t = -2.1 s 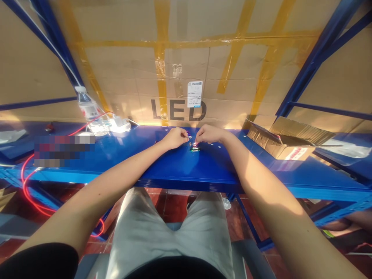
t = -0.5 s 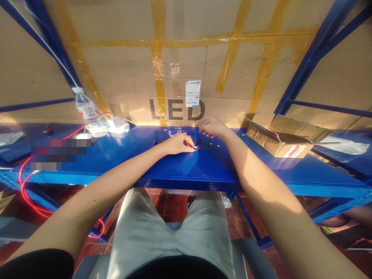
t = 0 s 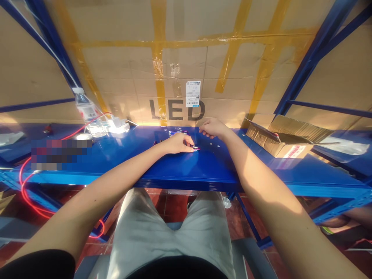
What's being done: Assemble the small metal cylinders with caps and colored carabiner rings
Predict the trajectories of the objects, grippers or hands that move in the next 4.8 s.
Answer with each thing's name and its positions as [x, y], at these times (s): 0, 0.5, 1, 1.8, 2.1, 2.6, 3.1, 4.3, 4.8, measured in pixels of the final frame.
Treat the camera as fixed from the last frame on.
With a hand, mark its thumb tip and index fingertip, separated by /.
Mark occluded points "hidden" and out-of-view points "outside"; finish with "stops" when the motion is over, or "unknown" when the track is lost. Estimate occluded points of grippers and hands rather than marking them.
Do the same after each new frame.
silver metal cylinder: hidden [178, 137] [178, 137] [181, 131] [182, 132] [185, 132] [184, 130] [178, 134] [176, 133]
small metal cap with ring: hidden [187, 137] [185, 137] [188, 129] [188, 130] [188, 131] [187, 130] [183, 130] [183, 126]
left hand: [194, 152]/[194, 147] [171, 134]/[175, 134] [172, 140]/[173, 138] [184, 132]/[185, 132] [184, 132]/[182, 134] [184, 131]/[181, 132] [179, 130]/[180, 130] [182, 132]/[178, 136] [180, 130]/[175, 136]
right hand: [199, 130]/[199, 132] [199, 132]/[199, 133] [196, 134]/[197, 135] [185, 135]/[187, 133] [187, 134]/[190, 137] [189, 134]/[193, 131] [186, 134]/[189, 133] [187, 128]/[182, 133] [186, 125]/[182, 128]

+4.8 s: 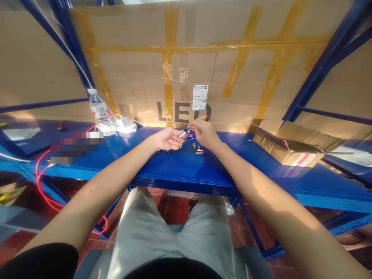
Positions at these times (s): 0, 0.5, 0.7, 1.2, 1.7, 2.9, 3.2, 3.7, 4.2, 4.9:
left hand: [187, 132]/[182, 138] [174, 139]/[177, 140] [173, 141]/[177, 144] [174, 142]/[179, 145] [176, 143]/[179, 146] [171, 141]/[178, 142] [170, 141]/[176, 142] [168, 139]/[174, 139] [174, 142]/[177, 141] [180, 141]/[180, 141]
right hand: [193, 128]/[188, 130] [193, 129]/[191, 131] [193, 129]/[192, 131] [194, 129]/[192, 132] [195, 129]/[192, 132] [195, 130]/[192, 133] [195, 130]/[192, 134] stops

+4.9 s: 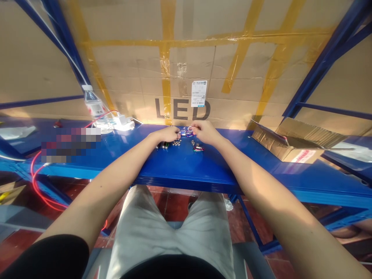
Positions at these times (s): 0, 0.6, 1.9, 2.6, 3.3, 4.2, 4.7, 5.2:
silver metal cylinder: hidden hidden [177, 123] [179, 124] [167, 122] hidden hidden [160, 139]
left hand: [179, 138]/[178, 138] [184, 130]/[186, 127] [185, 126]/[184, 128] [188, 128]/[184, 129] [173, 125]/[172, 126] [187, 140]/[189, 141] [167, 128]/[170, 129] [165, 132]/[163, 135]
right hand: [193, 128]/[192, 133] [188, 129]/[190, 132] [188, 132]/[191, 137] [189, 128]/[194, 134] [194, 135]/[196, 135] [198, 136]/[204, 135] stops

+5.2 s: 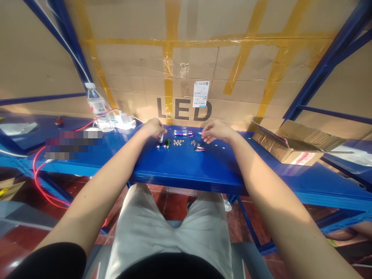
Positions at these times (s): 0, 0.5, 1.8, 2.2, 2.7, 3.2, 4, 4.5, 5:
left hand: [166, 132]/[164, 134] [168, 137]/[163, 137] [165, 137]/[163, 136] [163, 136]/[162, 136] [164, 136]/[161, 135] [164, 136]/[161, 135] [163, 135]/[161, 135] [164, 135]/[161, 136] [181, 135]/[184, 136]
right hand: [199, 138]/[202, 134] [201, 137]/[200, 136] [200, 147]/[201, 149] [201, 148]/[201, 151] [201, 150]/[201, 151] [202, 150]/[200, 150] [202, 149]/[201, 150] [201, 150]/[200, 150] [209, 136]/[207, 138]

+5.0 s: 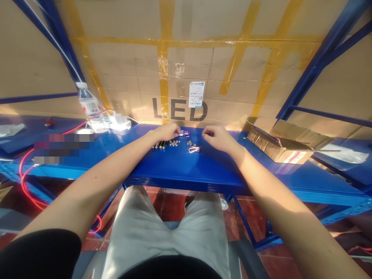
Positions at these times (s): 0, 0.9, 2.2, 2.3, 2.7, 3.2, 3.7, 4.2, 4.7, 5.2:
purple metal cylinder: [181, 134] [191, 128] [183, 136] [182, 137] [173, 137] [177, 138] [176, 137] hidden hidden hidden
purple cap with ring: [187, 136] [198, 127] [197, 128] stops
left hand: [177, 136]/[180, 137] [193, 129]/[197, 127] [189, 133]/[191, 133] [186, 135]/[189, 134] [170, 138]/[175, 139] [177, 139]/[179, 142] [173, 135]/[179, 139] [169, 136]/[174, 137] [173, 138]/[171, 137] [173, 138]/[171, 139]
right hand: [205, 136]/[203, 139] [195, 130]/[193, 128] [198, 129]/[196, 132] [198, 129]/[197, 133] [198, 130]/[197, 134] stops

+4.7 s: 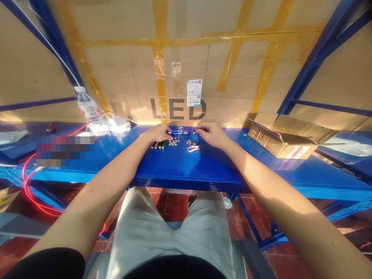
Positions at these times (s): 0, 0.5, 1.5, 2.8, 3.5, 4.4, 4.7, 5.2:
left hand: [172, 138]/[171, 137] [172, 137]/[170, 139] [179, 136]/[176, 138] [193, 133]/[189, 132] [191, 131]/[190, 131] [190, 130]/[189, 132] stops
right hand: [197, 129]/[197, 135] [196, 130]/[198, 135] [196, 129]/[199, 135] [191, 131]/[194, 134] [190, 132]/[190, 131] [192, 137]/[190, 137] stops

